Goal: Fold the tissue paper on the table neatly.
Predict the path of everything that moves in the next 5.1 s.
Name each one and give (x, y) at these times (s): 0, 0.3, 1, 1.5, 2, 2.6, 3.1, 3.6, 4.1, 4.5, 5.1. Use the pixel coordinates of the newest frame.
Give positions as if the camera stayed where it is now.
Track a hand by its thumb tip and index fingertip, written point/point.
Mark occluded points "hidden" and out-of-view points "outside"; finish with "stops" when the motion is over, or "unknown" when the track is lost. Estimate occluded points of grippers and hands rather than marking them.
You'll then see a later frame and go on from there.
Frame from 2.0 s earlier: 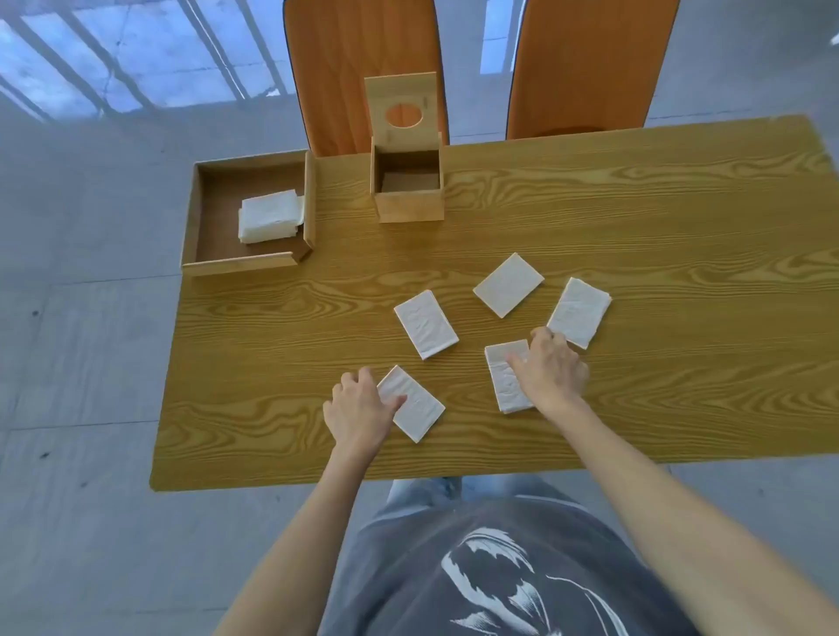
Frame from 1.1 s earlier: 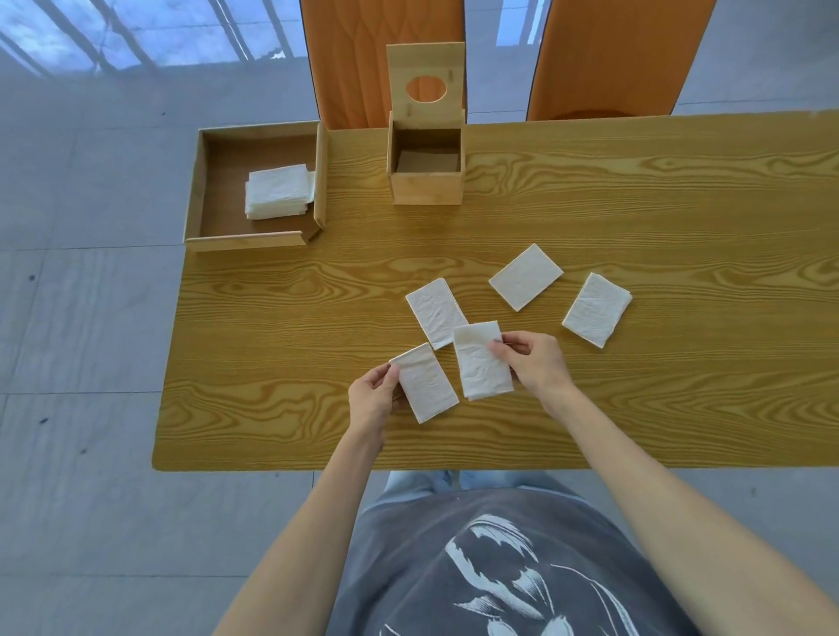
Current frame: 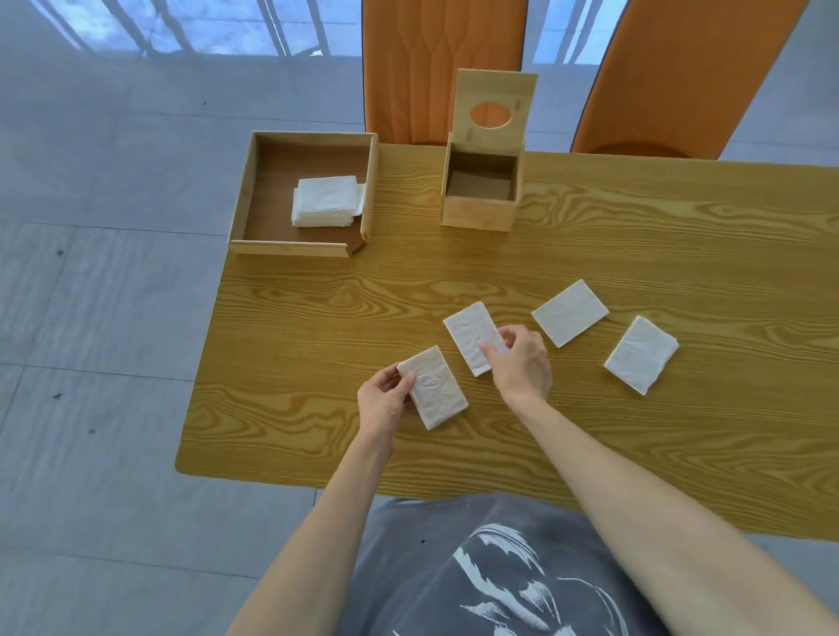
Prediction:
folded white tissue: (476, 338) (473, 337) (439, 352) (445, 356) (477, 341) (476, 341) (476, 341) hidden hidden hidden hidden
folded white tissue: (570, 312) (570, 312) (570, 312) (570, 312) (569, 313) (556, 311) (513, 327) (487, 343) (492, 347) (505, 360) (532, 353)
left hand: (415, 377)/(408, 368) (410, 363)/(405, 357) (400, 346)/(414, 350) (432, 354)/(417, 344) (463, 329)/(449, 322) (457, 318)/(446, 310) (467, 346)/(448, 316) (467, 349)/(442, 317) (475, 338)/(444, 322) (492, 347)/(465, 329) (527, 340)/(518, 334)
right hand: (484, 340)/(504, 333) (483, 335)/(502, 331) (456, 350)/(458, 347) (456, 351)/(463, 347) (572, 303)/(611, 304) (574, 301)/(582, 302) (517, 306)/(519, 302) (489, 322)/(497, 319) (501, 332)/(513, 314) (506, 344)/(512, 343) (581, 324)/(586, 323)

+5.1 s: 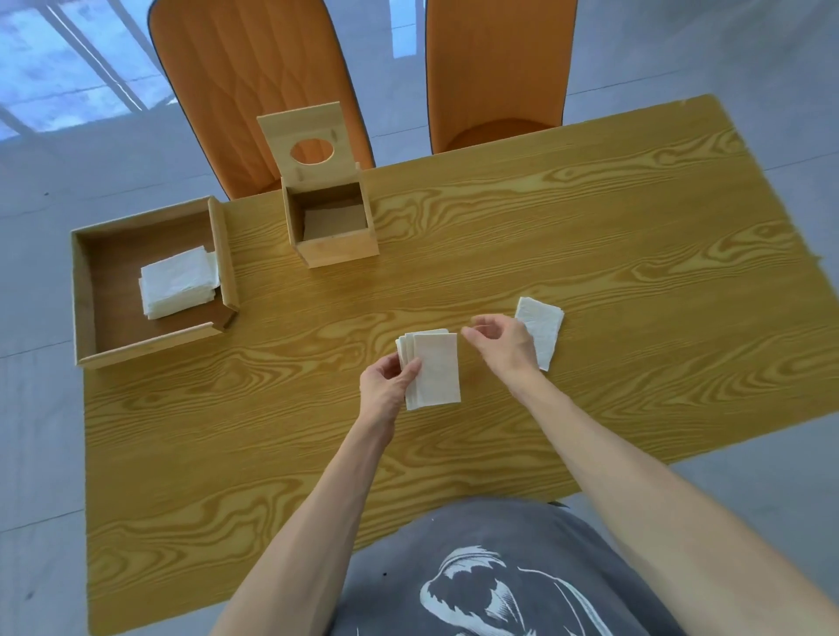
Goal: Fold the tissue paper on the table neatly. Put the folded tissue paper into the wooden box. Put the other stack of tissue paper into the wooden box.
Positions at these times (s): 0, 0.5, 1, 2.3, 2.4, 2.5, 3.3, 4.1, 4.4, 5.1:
folded white tissue: (537, 332) (534, 330) (450, 348) (408, 378) (408, 377) (405, 375) (393, 351) (326, 210) stops
left hand: (420, 361)/(413, 356) (424, 356)/(411, 352) (418, 351)/(412, 350) (392, 397)/(394, 373) (397, 396)/(395, 369) (399, 388)/(393, 364) (369, 353)/(365, 344) (289, 204)/(290, 198) (290, 196)/(292, 200) (186, 228)/(184, 233)
right hand: (465, 328)/(473, 323) (529, 331)/(551, 337) (456, 346)/(460, 343) (427, 380)/(423, 361) (427, 381)/(423, 364) (427, 380)/(424, 365) (419, 349)/(418, 337) (350, 197)/(354, 191) (349, 192)/(356, 194) (277, 202)/(286, 196)

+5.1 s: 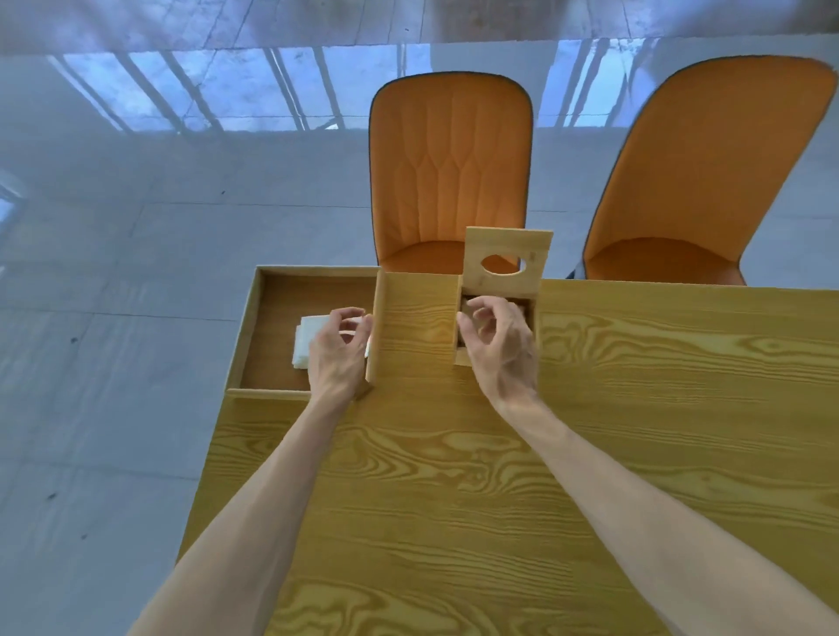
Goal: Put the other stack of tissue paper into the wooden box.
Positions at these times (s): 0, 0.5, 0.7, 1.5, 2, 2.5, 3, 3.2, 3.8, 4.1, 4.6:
stack of white tissues: (319, 341) (319, 341) (329, 339) (315, 337) (306, 350) (314, 347) (321, 355) (320, 349) (454, 314) (496, 323) (494, 326)
left hand: (369, 312)/(362, 311) (291, 328)/(267, 324) (294, 327)/(275, 324) (300, 337)/(299, 328) (286, 380)/(278, 326) (304, 375)/(283, 319) (312, 366)/(303, 338) (301, 345)/(303, 336) (426, 295)/(421, 286) (471, 296)/(462, 295) (475, 298)/(463, 300)
right hand: (464, 315)/(471, 308) (332, 333)/(352, 319) (322, 343)/(344, 329) (323, 342)/(358, 291) (317, 358)/(317, 328) (315, 364)/(329, 311) (338, 356)/(336, 340) (331, 348)/(342, 330) (480, 312)/(487, 311) (527, 308)/(538, 310) (525, 310)/(537, 314)

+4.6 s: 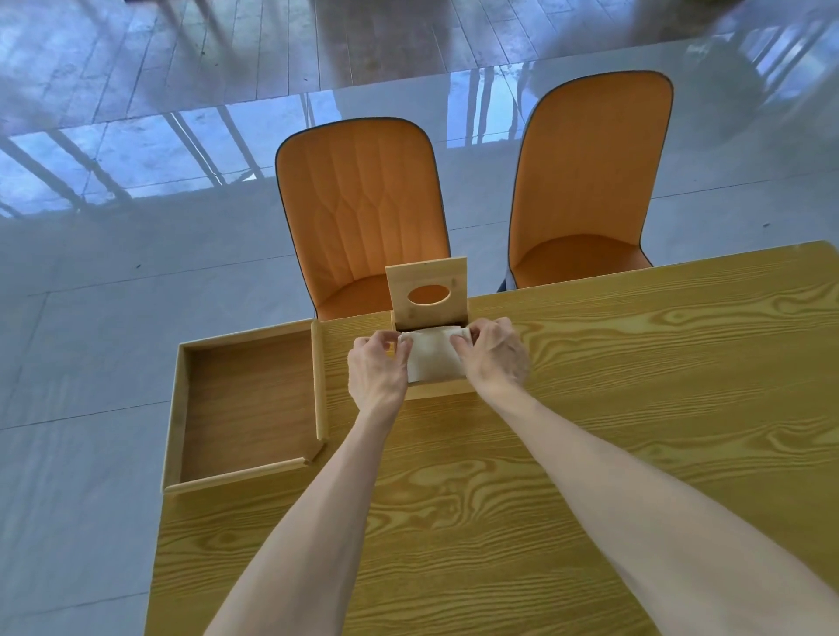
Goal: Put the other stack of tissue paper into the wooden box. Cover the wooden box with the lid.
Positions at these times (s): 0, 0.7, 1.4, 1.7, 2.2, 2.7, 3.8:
wooden lid with oval hole: (429, 294) (429, 294) (427, 308) (432, 314) (434, 328) (432, 345) (436, 355)
left hand: (408, 332)/(398, 335) (362, 261)/(384, 271) (394, 292)/(387, 305) (401, 319)/(388, 329) (405, 336)/(392, 336) (413, 377)/(392, 362) (408, 368)/(393, 355)
right hand: (458, 333)/(471, 333) (490, 248)/(469, 279) (468, 276)/(464, 301) (471, 299)/(467, 316) (473, 323)/(477, 329) (473, 357)/(477, 343) (468, 377)/(471, 356)

